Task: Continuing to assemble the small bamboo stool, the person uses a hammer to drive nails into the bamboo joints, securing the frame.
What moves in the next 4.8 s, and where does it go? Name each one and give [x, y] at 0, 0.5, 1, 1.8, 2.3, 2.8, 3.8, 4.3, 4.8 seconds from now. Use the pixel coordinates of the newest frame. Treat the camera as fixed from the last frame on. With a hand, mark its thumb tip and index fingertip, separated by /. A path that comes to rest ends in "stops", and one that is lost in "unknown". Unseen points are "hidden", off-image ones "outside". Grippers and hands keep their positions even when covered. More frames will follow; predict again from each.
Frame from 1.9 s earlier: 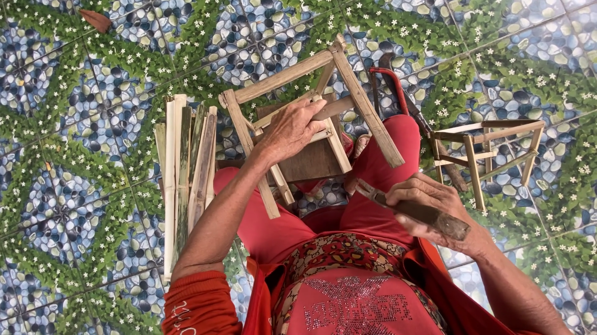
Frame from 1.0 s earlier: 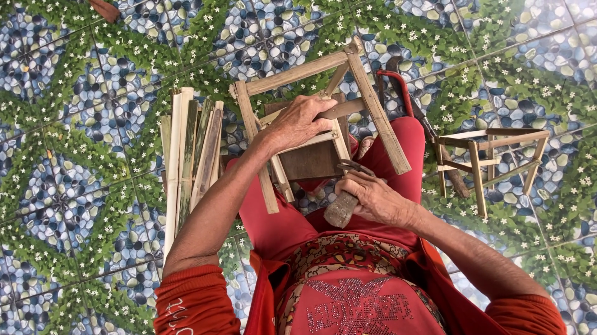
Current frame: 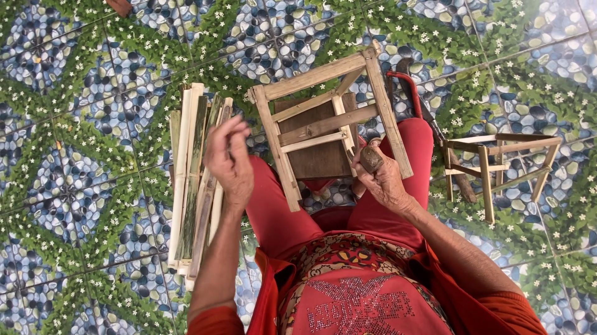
claw hammer with wooden handle: [367, 160] [359, 156] [402, 153] [374, 117] [374, 121] [367, 139] [396, 183] [384, 181] [383, 154]
larger bamboo stool frame: [325, 126] [326, 123] [331, 123] [332, 124] [341, 125] stops
left hand: [236, 134]/[239, 118] [307, 170]/[314, 165] [298, 178]/[294, 166] [318, 188]/[292, 173] [324, 196]/[297, 168] [304, 195]/[288, 180] [446, 235]/[442, 227] [359, 236]/[365, 207] [304, 175]/[310, 160]
right hand: [356, 163]/[353, 163] [347, 159]/[344, 157] [394, 148]/[389, 143] [363, 110]/[368, 105] [359, 125]/[362, 121] [353, 152]/[358, 146] [405, 179]/[387, 181] [377, 189]/[370, 171] [374, 163]/[371, 146]

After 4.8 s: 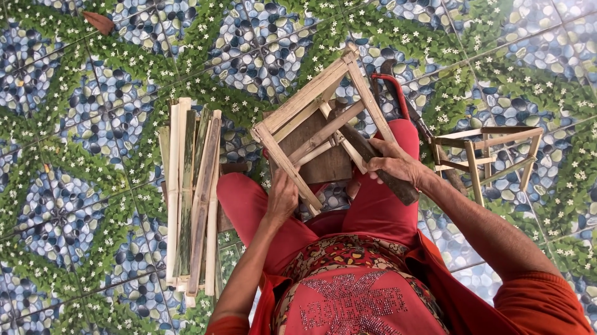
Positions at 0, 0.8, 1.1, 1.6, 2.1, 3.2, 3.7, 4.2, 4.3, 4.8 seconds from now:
claw hammer with wooden handle: [371, 156] [365, 148] [363, 146] [358, 142] [360, 144] [353, 133] [357, 135] [362, 144] stops
left hand: [295, 183]/[300, 167] [316, 158]/[321, 146] [313, 160]/[319, 146] [314, 161]/[321, 144] [318, 162]/[321, 148] [334, 154]/[328, 150] [335, 155]/[328, 155] [330, 157]/[322, 154] stops
right hand: [363, 166]/[358, 149] [365, 164]/[358, 152] [363, 159]/[357, 148] [362, 153]/[358, 144] [361, 153]/[362, 146] [374, 148]/[372, 143] [380, 145]/[372, 139] [387, 158]/[379, 147] [383, 158]/[375, 148] [374, 154]/[368, 143]

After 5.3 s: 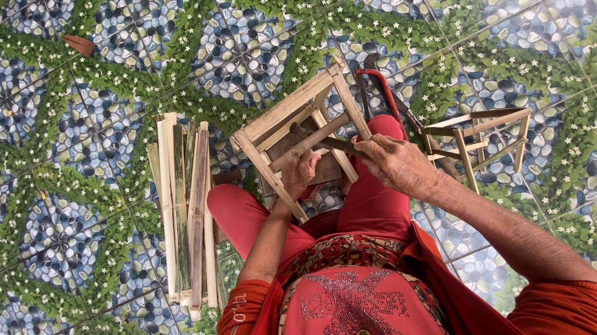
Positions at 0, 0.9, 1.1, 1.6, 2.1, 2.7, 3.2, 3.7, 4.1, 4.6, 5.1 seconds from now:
claw hammer with wooden handle: [343, 146] [335, 145] [331, 151] [322, 148] [324, 155] [316, 146] [314, 142] [313, 126] [311, 115] [311, 109] [320, 104]
larger bamboo stool frame: [304, 138] [304, 137] [300, 137] [296, 137] [298, 136] [296, 134] [295, 134] [296, 130] stops
right hand: [365, 160]/[360, 149] [330, 159]/[331, 152] [317, 162]/[326, 165] [312, 141]/[328, 167] [314, 144]/[320, 174] [301, 128]/[304, 161] [287, 140]/[307, 155] [289, 107]/[300, 131] [287, 93]/[296, 118] [287, 86]/[294, 111] [298, 78]/[302, 106]

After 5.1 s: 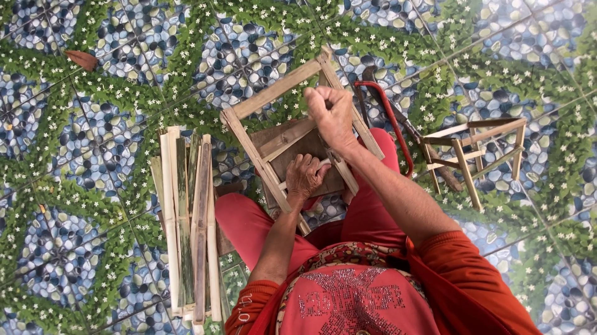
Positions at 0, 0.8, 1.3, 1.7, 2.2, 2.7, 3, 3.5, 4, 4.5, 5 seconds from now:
claw hammer with wooden handle: [328, 112] [328, 110] [328, 113] [323, 109] [320, 119] [318, 121] [321, 121] [322, 102] [325, 105] [321, 111] [340, 124]
right hand: [306, 87]/[310, 114] [305, 88]/[312, 115] [306, 92]/[314, 116] [300, 87]/[308, 110] [296, 104]/[309, 126] [293, 107]/[302, 128] [299, 102]/[307, 126] [306, 76]/[306, 94] [302, 81]/[308, 105] [299, 90]/[305, 114] [330, 100]/[330, 127]

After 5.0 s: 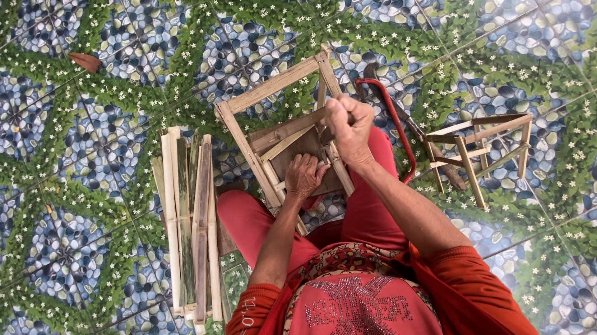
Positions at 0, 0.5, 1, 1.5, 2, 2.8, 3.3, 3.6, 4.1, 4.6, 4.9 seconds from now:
claw hammer with wooden handle: [340, 126] [364, 154] [371, 176] [370, 175] [372, 183] [360, 188] [362, 156] [351, 140] [345, 131] [347, 125] [345, 129]
left hand: [328, 167]/[313, 168] [327, 165]/[314, 167] [335, 161]/[327, 158] [333, 158]/[331, 159] [334, 154]/[331, 157] [336, 159]/[332, 152] [335, 161]/[328, 156] stops
right hand: [329, 101]/[330, 128] [375, 121]/[384, 151] [378, 149]/[384, 175] [379, 148]/[382, 176] [362, 183]/[369, 174] [353, 216]/[346, 196] [347, 152]/[351, 149] [330, 131]/[339, 133] [320, 117]/[331, 120] [321, 95]/[330, 101] [317, 107]/[329, 112]

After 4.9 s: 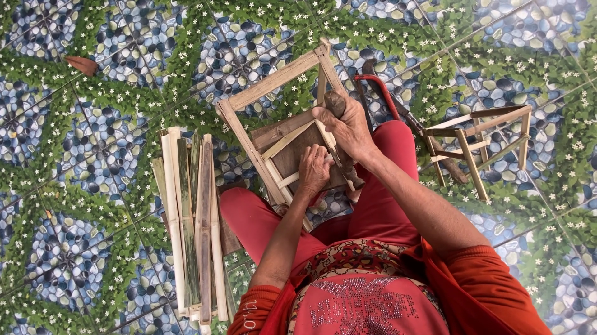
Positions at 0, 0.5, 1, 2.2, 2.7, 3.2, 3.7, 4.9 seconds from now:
claw hammer with wooden handle: [340, 130] [338, 125] [337, 132] [348, 194] [359, 208] [365, 206] [361, 213] [382, 208]
larger bamboo stool frame: [296, 127] [296, 126] [296, 126] [286, 140] [286, 138] [289, 141] stops
left hand: [333, 163]/[325, 158] [329, 164]/[326, 159] [329, 158]/[325, 157] [309, 144]/[306, 150] [309, 142]/[305, 148] [323, 175]/[331, 171] [326, 192]/[327, 187] [289, 166]/[291, 163]
right hand: [312, 109]/[324, 114] [312, 96]/[323, 101] [312, 124]/[321, 126] [332, 223]/[343, 225] [358, 224]/[366, 230] [363, 214]/[371, 222] [358, 224]/[369, 231] [395, 201]/[399, 215]

